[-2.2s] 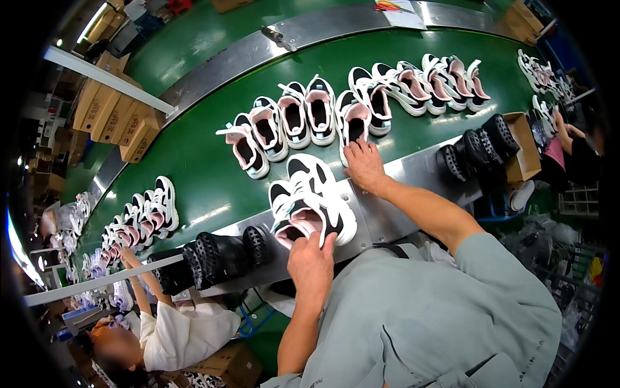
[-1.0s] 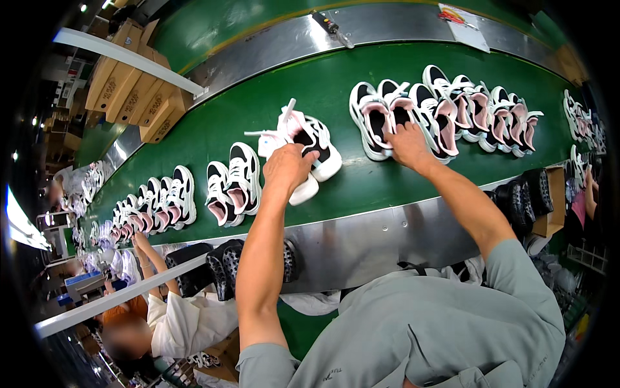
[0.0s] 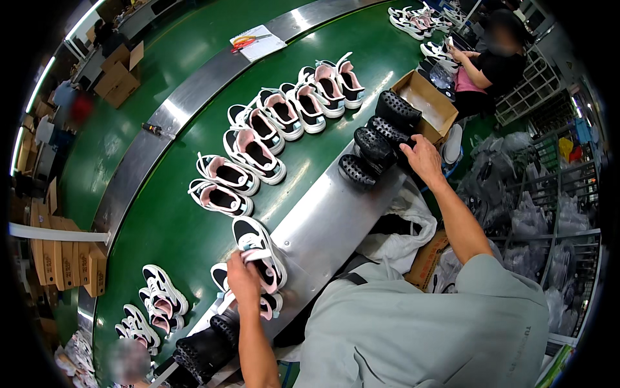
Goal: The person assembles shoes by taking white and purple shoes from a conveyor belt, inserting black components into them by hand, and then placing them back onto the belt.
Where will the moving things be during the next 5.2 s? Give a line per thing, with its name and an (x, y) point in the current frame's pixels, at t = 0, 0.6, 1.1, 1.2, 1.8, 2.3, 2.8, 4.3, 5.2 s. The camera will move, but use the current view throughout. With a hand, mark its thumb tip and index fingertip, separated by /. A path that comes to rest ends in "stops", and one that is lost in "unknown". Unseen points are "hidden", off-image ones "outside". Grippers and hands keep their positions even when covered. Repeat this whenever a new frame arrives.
white, black and pink sneaker: (242, 293) (242, 293) (242, 293) (242, 293) (242, 293) (242, 293) (258, 274) (274, 255) (274, 261)
white, black and pink sneaker: (260, 254) (278, 254) (268, 243) (274, 248) (282, 248) (280, 240) (289, 245) (291, 238) (291, 238)
black perforated shoe insert: hidden (318, 235) (286, 242) (289, 244) hidden hidden hidden hidden hidden
left hand: (252, 265)/(240, 251) (268, 260)/(268, 260) (279, 243)/(278, 239) (279, 244)/(277, 241) (285, 250)/(265, 234) (296, 253)/(272, 247) (301, 282)/(286, 282) (277, 249)/(274, 243) (296, 274)/(276, 263)
right hand: (400, 147)/(411, 139) (338, 234)/(349, 224) (291, 251)/(299, 240) (295, 250)/(306, 238) (308, 252)/(304, 232) (302, 235)/(307, 227) (311, 240)/(314, 225) (308, 258)/(311, 245) (295, 256)/(296, 243)

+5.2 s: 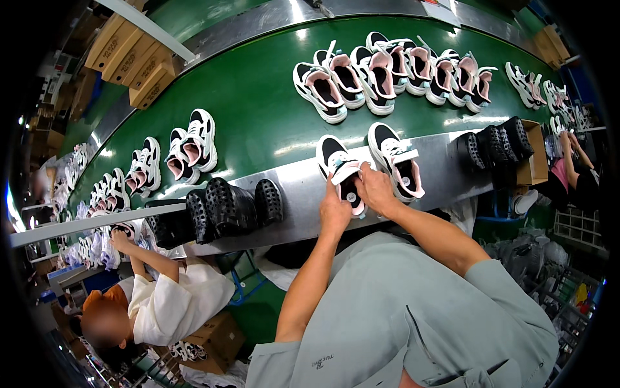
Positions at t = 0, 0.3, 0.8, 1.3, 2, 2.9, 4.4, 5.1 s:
white, black and pink sneaker: (340, 174) (344, 177) (339, 172) (241, 125) (238, 134) stops
white, black and pink sneaker: (395, 161) (396, 155) (374, 164) (271, 115) (264, 119) stops
white, black and pink sneaker: (321, 93) (321, 93) (321, 93) (321, 93) (314, 90) (310, 91) (362, 176) (362, 176)
white, black and pink sneaker: (341, 79) (341, 79) (341, 79) (341, 79) (338, 82) (335, 90) (380, 164) (396, 171)
white, black and pink sneaker: (389, 61) (389, 61) (389, 61) (389, 61) (389, 61) (400, 62) (424, 60) (424, 60)
white, black and pink sneaker: (416, 67) (416, 67) (416, 67) (416, 67) (416, 67) (427, 63) (445, 72) (445, 72)
white, black and pink sneaker: (462, 80) (462, 80) (462, 80) (456, 77) (458, 77) (476, 87) stops
white, black and pink sneaker: (480, 86) (480, 86) (480, 86) (477, 79) (479, 82) (492, 100) stops
left hand: (344, 200)/(333, 179) (351, 216)/(341, 194) (378, 202)/(366, 197) (267, 147)/(261, 138) (339, 124)/(337, 104) (336, 127)/(336, 116) (376, 144)/(374, 147) (400, 160)/(389, 148)
right hand: (356, 184)/(363, 174) (384, 187)/(390, 179) (399, 165)/(398, 149) (444, 111)/(448, 90) (440, 116)/(447, 88) (412, 89)/(420, 80) (400, 173)/(396, 162) (501, 167)/(515, 167)

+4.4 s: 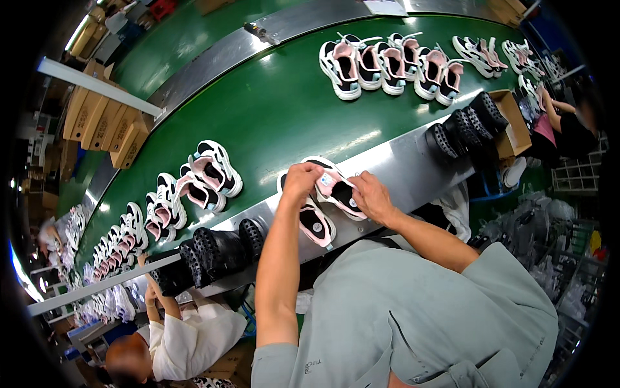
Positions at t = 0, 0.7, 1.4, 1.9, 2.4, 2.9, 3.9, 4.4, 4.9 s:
white, black and pink sneaker: (309, 214) (309, 214) (309, 214) (309, 214) (317, 199) (349, 170) (349, 170) (346, 177) (355, 176)
white, black and pink sneaker: (335, 187) (368, 184) (363, 182) (376, 168) (369, 169) (405, 151) stops
black perforated shoe insert: hidden hidden (379, 195) (379, 179) hidden hidden hidden hidden hidden
black perforated shoe insert: hidden hidden hidden hidden hidden hidden (365, 210) (355, 185) hidden
left hand: (325, 170)/(323, 172) (350, 181)/(336, 170) (355, 172)/(352, 173) (373, 188)/(346, 158) (346, 224)/(324, 215) (271, 239)/(255, 241) (352, 185)/(346, 183) (349, 175)/(347, 177) (357, 191)/(340, 179)
right hand: (355, 192)/(350, 182) (469, 155)/(487, 149) (392, 204)/(404, 203) (388, 188)/(395, 175) (381, 180)/(384, 169) (395, 188)/(405, 181) (379, 224)/(390, 205) (361, 197)/(363, 182) (366, 191)/(369, 182)

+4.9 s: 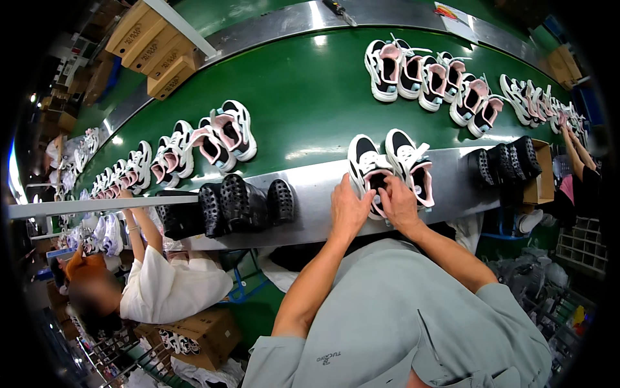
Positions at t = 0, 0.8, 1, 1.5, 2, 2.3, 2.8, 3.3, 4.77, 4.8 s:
white, black and pink sneaker: (371, 174) (371, 172) (361, 165) (362, 169) (368, 191) (370, 206) (380, 214) (358, 180) stops
left hand: (370, 189)/(356, 173) (350, 190)/(343, 179) (365, 190)/(364, 175) (369, 207)/(372, 202) (358, 220)/(348, 204) (344, 218)/(350, 194) (350, 220)/(362, 195) (361, 206)/(344, 195) (361, 199)/(360, 193) (361, 198)/(359, 192)
right hand: (378, 191)/(383, 184) (371, 192)/(363, 178) (387, 177)/(387, 171) (382, 173)/(378, 175) (380, 191)/(379, 195) (380, 201)/(380, 201) (371, 212)/(370, 203) (373, 199)/(379, 189) stops

